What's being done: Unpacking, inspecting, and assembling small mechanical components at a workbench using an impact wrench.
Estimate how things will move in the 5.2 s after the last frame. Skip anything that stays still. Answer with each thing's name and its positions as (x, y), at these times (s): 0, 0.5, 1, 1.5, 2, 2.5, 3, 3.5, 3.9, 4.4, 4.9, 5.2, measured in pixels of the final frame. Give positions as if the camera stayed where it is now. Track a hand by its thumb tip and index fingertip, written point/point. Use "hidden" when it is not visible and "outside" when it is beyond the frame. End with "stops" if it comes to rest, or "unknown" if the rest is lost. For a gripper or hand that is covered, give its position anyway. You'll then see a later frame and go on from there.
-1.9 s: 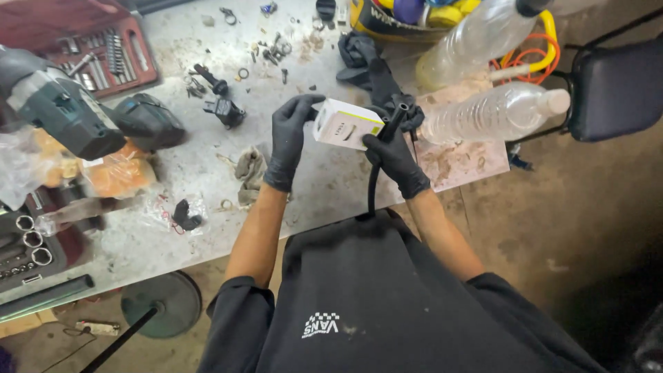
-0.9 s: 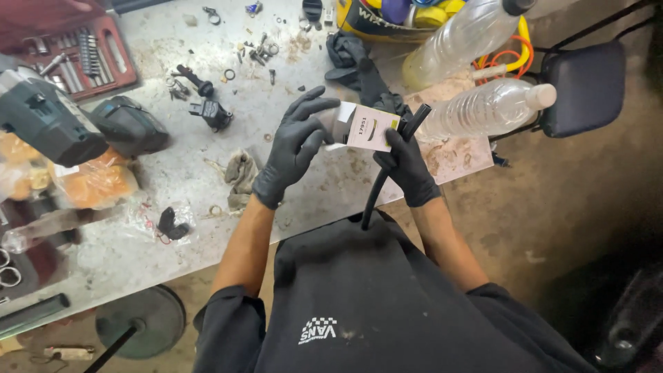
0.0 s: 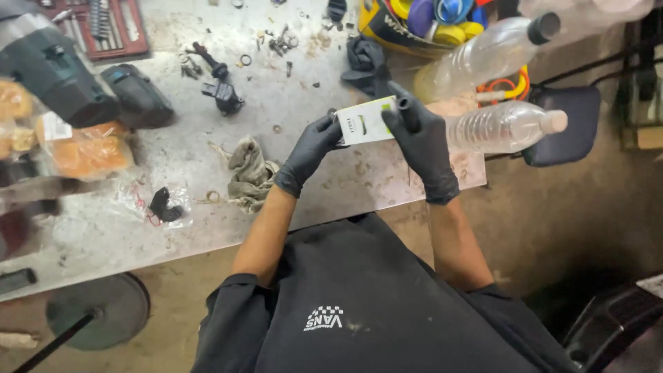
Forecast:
small white cardboard box: (367, 121) (373, 126) (389, 129) (428, 161) (452, 215) (473, 256) (465, 241) (424, 230) (312, 195) (162, 178) stops
black rubber hose: (411, 122) (398, 156) (404, 154) (418, 178) (445, 231) (476, 294) (471, 280) (441, 266) (350, 226) (265, 193) (350, 154) (372, 134)
bunch of wire hose clamps: hidden (327, 144) (282, 141) (327, 211) hidden hidden hidden hidden hidden hidden hidden hidden
red drawer: hidden hidden hidden hidden hidden (346, 200) (360, 229) (342, 214) hidden hidden hidden hidden
left hand: (348, 121)/(350, 116) (327, 115)/(332, 132) (254, 104)/(296, 125) (360, 187)/(362, 191) (380, 232)/(379, 232) (346, 210)/(343, 212) (401, 210)/(399, 207) (381, 225)/(379, 222) (334, 245)/(332, 246) (228, 222)/(233, 227) (294, 124)/(289, 111) (296, 69)/(291, 59)
right hand: (381, 110)/(391, 82) (407, 109)/(394, 103) (433, 102)/(403, 107) (473, 143)/(435, 126) (482, 195)/(455, 184) (498, 255)/(479, 258) (491, 240)/(472, 243) (450, 225)/(436, 233) (342, 175)/(334, 186) (228, 157)/(229, 159) (347, 106)/(337, 102) (368, 89)/(358, 88)

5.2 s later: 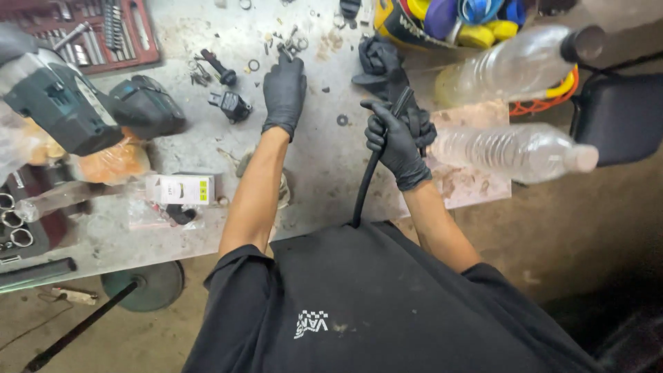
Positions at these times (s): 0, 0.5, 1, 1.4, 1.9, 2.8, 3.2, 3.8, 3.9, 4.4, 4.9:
black rubber hose: (376, 153) (354, 133) (342, 143) (340, 143) (343, 144) (340, 145) (350, 144) (342, 82) (346, 81) (353, 77) (296, 148)
cluster of small bolts and clamps: (294, 44) (294, 44) (294, 44) (294, 44) (294, 44) (294, 44) (301, 45) (200, 60) (195, 58) (204, 71) (204, 71)
left hand: (304, 78)/(299, 68) (278, 57)/(277, 42) (223, 61)/(214, 38) (209, 59)/(203, 51) (247, 71)/(252, 65) (293, 54)/(289, 28) (297, 43)/(292, 37) (202, 62)/(202, 59) (203, 65)/(198, 61) (255, 68)/(254, 63) (196, 114)/(200, 111)
right hand: (373, 106)/(363, 105) (342, 86)/(333, 87) (336, 97)/(327, 97) (334, 96)/(325, 97) (339, 99)/(328, 101) (333, 99)/(322, 100) (346, 101)/(335, 102) (301, 56)/(303, 47) (304, 49)/(310, 49) (309, 54)/(318, 47) (251, 138)/(259, 135)

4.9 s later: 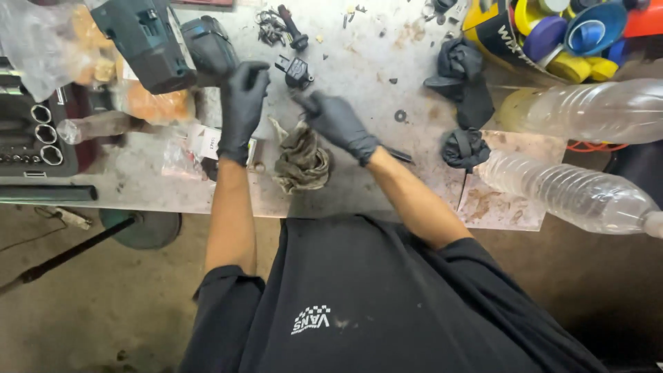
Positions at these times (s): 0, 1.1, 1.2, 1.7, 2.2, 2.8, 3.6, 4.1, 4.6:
black rubber hose: (351, 131) (429, 145) (434, 148) (436, 149) (439, 142) (326, 64) (413, 141) (438, 137) (406, 105)
left hand: (266, 69)/(271, 67) (222, 143)/(211, 137) (281, 129)/(273, 115) (341, 115)/(343, 110) (337, 116)/(334, 107) (271, 30)/(271, 22) outside outside outside
right hand: (308, 108)/(318, 107) (390, 113)/(395, 100) (400, 116)/(405, 102) (402, 115)/(409, 106) (399, 117)/(405, 106) (275, 23)/(290, 34) (385, 91)/(386, 89) (429, 97)/(424, 94) (390, 55)/(382, 51)

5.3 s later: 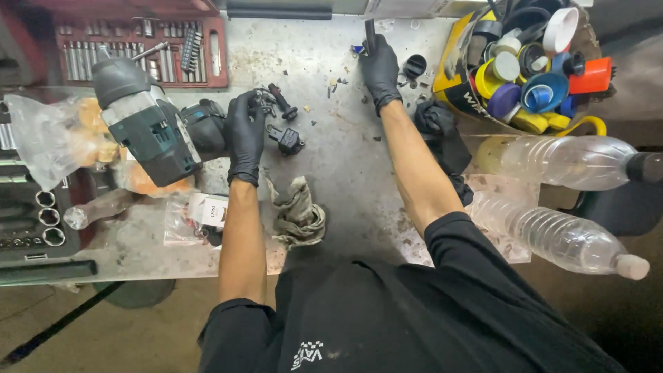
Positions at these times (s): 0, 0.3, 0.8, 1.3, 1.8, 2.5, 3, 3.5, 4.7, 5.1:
black rubber hose: (379, 75) (382, 76) (309, 114) (410, 125) (398, 107) (397, 95) (399, 88) (399, 88) (395, 88) (329, 119)
left hand: (258, 109)/(256, 93) (249, 103)/(251, 93) (257, 111)/(256, 100) (354, 62)/(351, 50) (344, 57)/(344, 59) (327, 70)/(335, 72) (318, 77)/(325, 66) (271, 95)/(269, 97) (314, 89)/(315, 90) (271, 149)/(272, 146)
right hand: (367, 59)/(367, 40) (363, 56)/(368, 48) (279, 90)/(287, 95) (396, 101)/(396, 93) (379, 74)/(380, 65) (383, 65)/(382, 60) (379, 67)/(384, 62) (378, 66)/(384, 61) (368, 68)/(377, 62) (282, 97)/(306, 116)

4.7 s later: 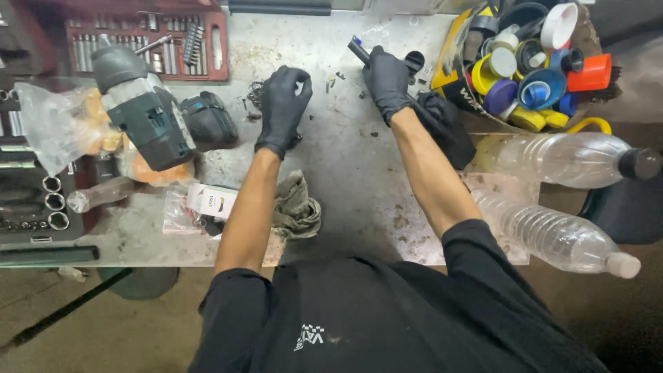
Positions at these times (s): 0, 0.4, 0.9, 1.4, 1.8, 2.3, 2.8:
black rubber hose: (391, 88) (321, 116) (418, 245) (392, 264) (379, 264) (392, 312) (392, 277)
red drawer: hidden hidden hidden hidden (376, 235) (379, 264) hidden
left hand: (307, 87)/(308, 87) (262, 143)/(264, 141) (364, 190)/(362, 185) (372, 271)/(370, 265) (364, 270)/(364, 263) (398, 273)/(403, 271) (367, 263)/(374, 260)
right hand: (363, 68)/(372, 62) (275, 94)/(299, 113) (425, 213)/(418, 211) (423, 254)/(419, 249) (405, 242)/(394, 244) (417, 293)/(412, 282) (419, 251)/(418, 246)

